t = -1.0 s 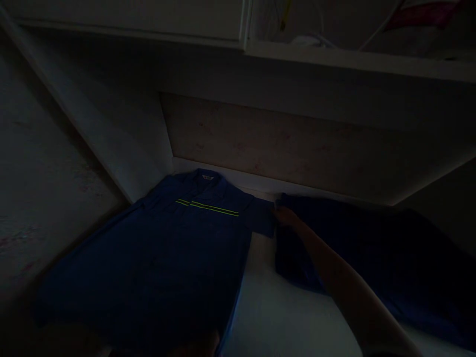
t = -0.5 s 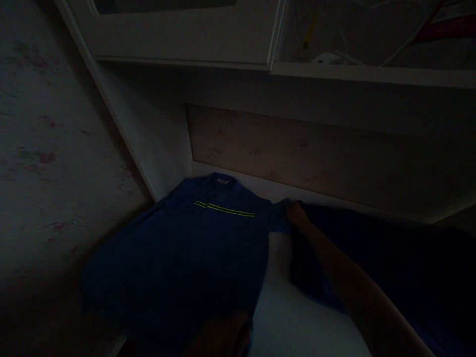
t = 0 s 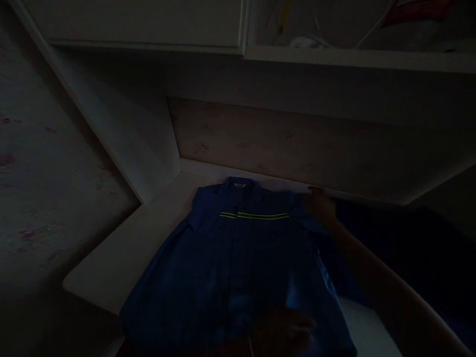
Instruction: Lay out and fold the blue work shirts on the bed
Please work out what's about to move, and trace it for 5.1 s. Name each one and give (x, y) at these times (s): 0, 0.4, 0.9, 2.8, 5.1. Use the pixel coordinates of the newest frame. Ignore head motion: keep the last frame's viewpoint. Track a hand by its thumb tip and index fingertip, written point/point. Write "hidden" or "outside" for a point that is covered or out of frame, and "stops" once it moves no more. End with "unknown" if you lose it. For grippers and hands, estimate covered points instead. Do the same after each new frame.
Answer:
blue work shirt with thin yellow stripes: (238, 273) (233, 277) (227, 265) (230, 265) hidden
left hand: (312, 340)/(315, 322) (209, 222)/(207, 218) (153, 208)/(152, 204) (171, 273)/(166, 268) unknown
right hand: (305, 195)/(309, 190) (266, 236)/(263, 227) stops

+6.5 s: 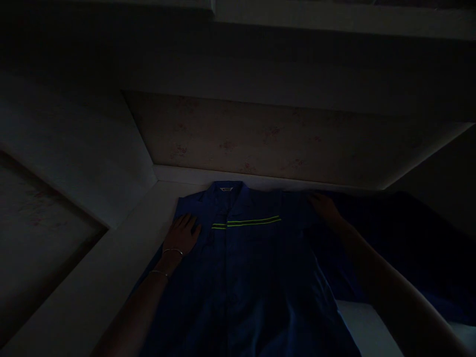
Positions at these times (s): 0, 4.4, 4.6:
blue work shirt with thin yellow stripes: (234, 280) (233, 267) (233, 269)
right hand: (305, 196)/(305, 199) (296, 237)/(290, 239) (285, 234)/(280, 225)

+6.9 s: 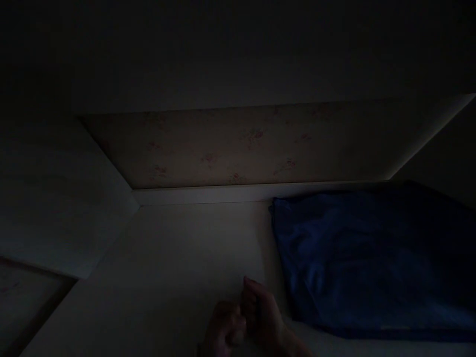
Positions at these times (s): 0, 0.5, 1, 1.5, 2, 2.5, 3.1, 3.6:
blue work shirt with thin yellow stripes: (376, 260) (376, 260) (376, 260) (376, 260) (376, 260) (376, 260) (376, 260) (382, 249)
left hand: (237, 312)/(229, 322) (240, 320)/(224, 334) (241, 320)/(224, 333) (241, 322)/(223, 333) (242, 323)/(223, 334) (242, 322)/(223, 335) (233, 289)/(226, 313) (284, 245)/(280, 249)
right hand: (248, 277)/(257, 300) (237, 288)/(248, 312) (234, 288)/(244, 310) (235, 287)/(244, 312) (234, 288)/(244, 311) (234, 289)/(244, 311) (259, 294)/(253, 313) (439, 323)/(433, 300)

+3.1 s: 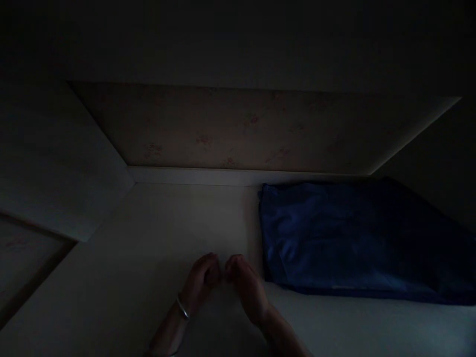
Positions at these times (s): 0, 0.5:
left hand: (217, 254)/(210, 272) (267, 224)/(263, 227)
right hand: (239, 258)/(232, 272) (376, 284)/(378, 270)

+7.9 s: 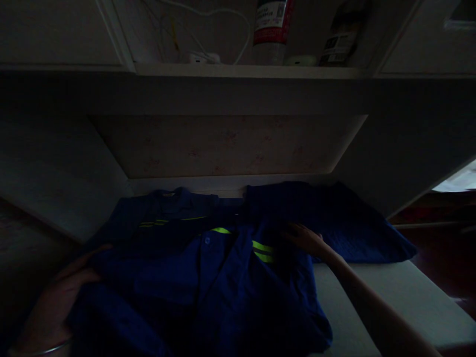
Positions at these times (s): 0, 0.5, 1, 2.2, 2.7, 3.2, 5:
navy work shirt with wide reflective band: (208, 293) (172, 313) (120, 296) (129, 293) stops
dark blue work shirt: (335, 220) (335, 220) (335, 220) (335, 220) (335, 220) (328, 220) (328, 265)
right hand: (285, 233)/(285, 224) (222, 226)/(226, 222) (188, 176)/(191, 175) (175, 258)/(172, 253) (249, 215)/(249, 211) (291, 209)/(288, 209) unknown

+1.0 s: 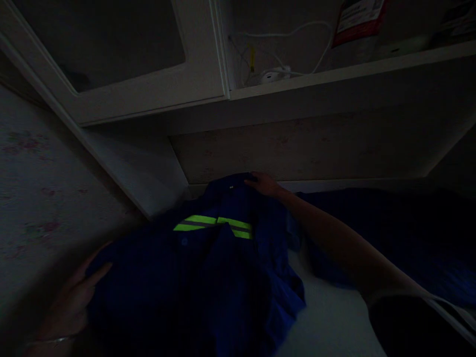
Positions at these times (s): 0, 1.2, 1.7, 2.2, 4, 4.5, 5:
dark blue work shirt: (394, 238) (394, 238) (394, 238) (451, 242) outside (427, 305) (393, 310)
left hand: (114, 254)/(113, 244) (230, 264)/(230, 256) (295, 323)/(291, 302) (321, 263)/(312, 252) (424, 349)/(438, 350) (331, 261)/(334, 264) (267, 234)/(261, 226)
right hand: (245, 181)/(247, 180) (239, 259)/(234, 252) (309, 224)/(307, 219) (366, 222)/(360, 221) unknown

